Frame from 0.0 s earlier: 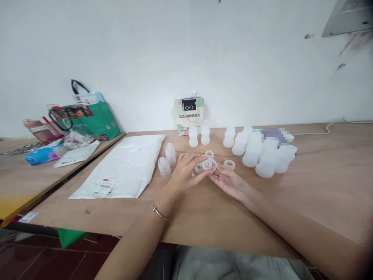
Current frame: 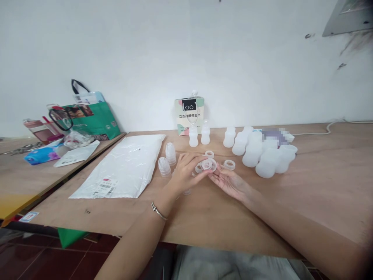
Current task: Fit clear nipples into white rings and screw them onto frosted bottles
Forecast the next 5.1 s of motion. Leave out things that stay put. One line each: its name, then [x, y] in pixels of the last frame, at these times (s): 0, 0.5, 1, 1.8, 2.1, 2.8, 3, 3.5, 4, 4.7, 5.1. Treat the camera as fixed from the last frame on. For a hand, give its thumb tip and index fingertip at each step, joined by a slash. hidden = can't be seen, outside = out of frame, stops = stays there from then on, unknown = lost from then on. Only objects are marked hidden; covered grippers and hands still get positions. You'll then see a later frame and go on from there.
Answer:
white ring: [210, 166] [210, 166] [211, 169] [214, 172] [211, 169] [210, 171] [211, 169] [210, 167] [205, 160] stops
clear nipple: [207, 164] [209, 166] [211, 169] [214, 172] [212, 170] [210, 172] [210, 169] [208, 166] [201, 160] stops
frosted bottle: [268, 164] [268, 164] [268, 164] [268, 164] [268, 164] [268, 164] [268, 164] [265, 158] [220, 175] [220, 168] [226, 176]
left hand: [210, 172]/[209, 159] [211, 174]/[212, 159] [216, 179]/[215, 159] [222, 180]/[217, 165] [219, 178]/[215, 162] [213, 179]/[216, 165] [212, 176]/[214, 163] [212, 174]/[212, 160] [209, 165]/[205, 153] [209, 165]/[207, 160] [209, 166]/[211, 156]
right hand: [216, 165]/[213, 162] [215, 167]/[214, 164] [212, 173]/[211, 168] [211, 176]/[212, 172] [212, 175]/[212, 172] [214, 180]/[207, 179] [227, 166]/[224, 156] [256, 159]/[265, 160] [215, 179]/[221, 162] [223, 174]/[222, 161] [230, 162]/[218, 169]

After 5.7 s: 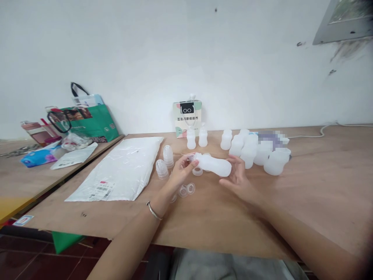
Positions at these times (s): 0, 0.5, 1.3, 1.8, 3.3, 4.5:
white ring: [198, 160] [199, 161] [202, 165] [206, 163] [205, 163] [211, 137]
clear nipple: [192, 158] [194, 159] [198, 161] [203, 157] [201, 158] [209, 130]
frosted bottle: [216, 166] [218, 172] [217, 181] [215, 180] [216, 181] [214, 151]
clear dome cap: [168, 151] [168, 151] [168, 151] [168, 151] [200, 157] [209, 130]
left hand: [199, 161]/[200, 153] [201, 162]/[202, 156] [203, 166]/[207, 163] [199, 161]/[199, 151] [199, 163]/[199, 151] [183, 158]/[181, 143]
right hand: [225, 175]/[224, 159] [218, 180]/[221, 164] [217, 181]/[215, 186] [212, 184]/[210, 173] [212, 185]/[212, 176] [209, 155]/[212, 147]

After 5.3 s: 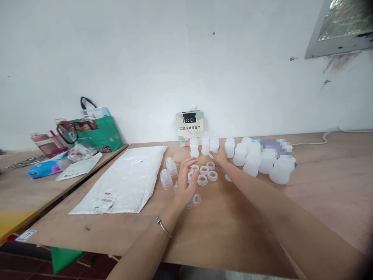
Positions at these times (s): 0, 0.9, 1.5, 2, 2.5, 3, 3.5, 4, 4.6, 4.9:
white ring: [229, 177] [229, 177] [225, 175] [212, 182] [214, 183] [218, 184] [219, 190] [218, 188] [215, 184] [214, 185]
clear nipple: hidden hidden [200, 190] [208, 179] [210, 180] [217, 184] [219, 190] [218, 187] [219, 181] [214, 184]
left hand: [196, 171]/[198, 161] [209, 184]/[206, 185] [202, 187]/[203, 188] [210, 178]/[209, 178] [212, 179]/[208, 179] [225, 194]/[222, 175] [227, 198]/[221, 182] [226, 194]/[220, 180] [220, 190]/[217, 177] [216, 191]/[217, 180]
right hand: [210, 151]/[216, 145] [241, 169]/[248, 164] [227, 176]/[225, 176] [217, 181]/[213, 179] [218, 183]/[213, 178] [217, 188]/[215, 179] [218, 192]/[221, 189] [219, 189]/[217, 184] [222, 179]/[224, 180] [221, 183]/[221, 178]

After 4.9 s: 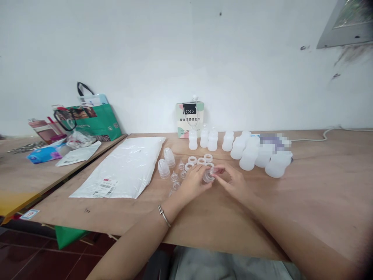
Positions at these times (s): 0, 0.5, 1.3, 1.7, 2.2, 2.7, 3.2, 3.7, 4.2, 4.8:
white ring: [209, 175] [209, 172] [203, 161] [202, 163] [206, 164] [199, 160] [202, 163] [202, 165] [203, 165] [205, 167]
clear nipple: [209, 174] [208, 171] [197, 159] [197, 160] [202, 159] [195, 157] [197, 159] [198, 160] [201, 158] [202, 159]
frosted bottle: [249, 157] [249, 154] [218, 171] [217, 171] [223, 181] [214, 172] [218, 177] [215, 179] [207, 183] [212, 188]
left hand: [211, 181]/[213, 171] [213, 178]/[212, 168] [203, 162]/[203, 157] [203, 163]/[202, 159] [206, 167]/[210, 157] [204, 163]/[201, 155] [204, 163]/[205, 155] [203, 161]/[204, 157] [205, 164]/[208, 159] [208, 168]/[210, 159]
right hand: [217, 174]/[217, 169] [239, 160]/[255, 157] [217, 178]/[217, 164] [221, 177]/[218, 165] [222, 171]/[211, 180] [218, 176]/[222, 165] [223, 166]/[211, 175] [217, 173]/[216, 172] [211, 182]/[210, 175] [208, 190]/[205, 180]

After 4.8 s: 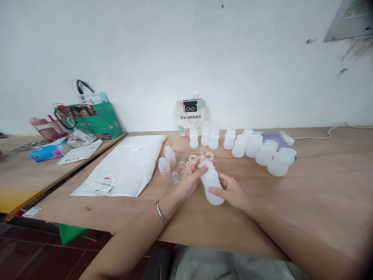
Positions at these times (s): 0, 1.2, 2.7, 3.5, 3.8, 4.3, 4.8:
white ring: [205, 166] [212, 159] [195, 142] [186, 133] stops
clear nipple: [203, 158] [209, 154] [191, 137] [186, 129] stops
frosted bottle: [213, 187] [216, 173] [209, 158] [186, 143] stops
clear dome cap: [168, 152] [168, 152] [190, 137] [186, 129] stops
white ring: hidden [200, 169] [200, 169] [200, 169] [200, 169] [202, 168] [214, 167]
left hand: [208, 167]/[211, 157] [163, 158]/[161, 154] [202, 156]/[194, 135] [188, 139]/[183, 130] [189, 128]/[184, 123] [188, 172]/[188, 169] [190, 165]/[198, 158]
right hand: [208, 189]/[205, 179] [212, 178]/[216, 169] [214, 175]/[223, 159] [218, 170]/[221, 163] [217, 169]/[216, 163] [203, 172]/[201, 172] [219, 165]/[214, 164]

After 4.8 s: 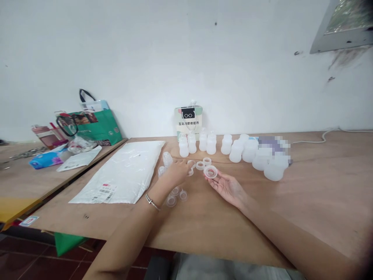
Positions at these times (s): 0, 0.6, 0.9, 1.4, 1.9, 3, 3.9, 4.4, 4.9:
white ring: [210, 172] [209, 174] [210, 173] [208, 173] [206, 174] [208, 178] [202, 176] [203, 175] [197, 163]
clear nipple: [191, 169] [208, 169] [209, 171] [207, 173] [207, 174] [209, 177] [202, 173] [202, 173] [193, 161]
frosted bottle: [236, 152] [236, 152] [236, 152] [236, 152] [236, 152] [236, 152] [236, 152] [234, 148] [217, 172]
left hand: [188, 171]/[196, 163] [205, 172]/[208, 169] [207, 176]/[211, 174] [210, 181]/[209, 175] [210, 183]/[209, 168] [212, 183]/[211, 171] [207, 180]/[206, 170] [208, 180]/[205, 170] [200, 164]/[198, 157]
right hand: [216, 170]/[211, 170] [214, 172]/[208, 171] [214, 171]/[209, 170] [211, 175]/[208, 169] [210, 177]/[209, 174] [209, 182]/[207, 176] [219, 164]/[220, 158] [228, 154]/[240, 149] [217, 179]/[217, 165]

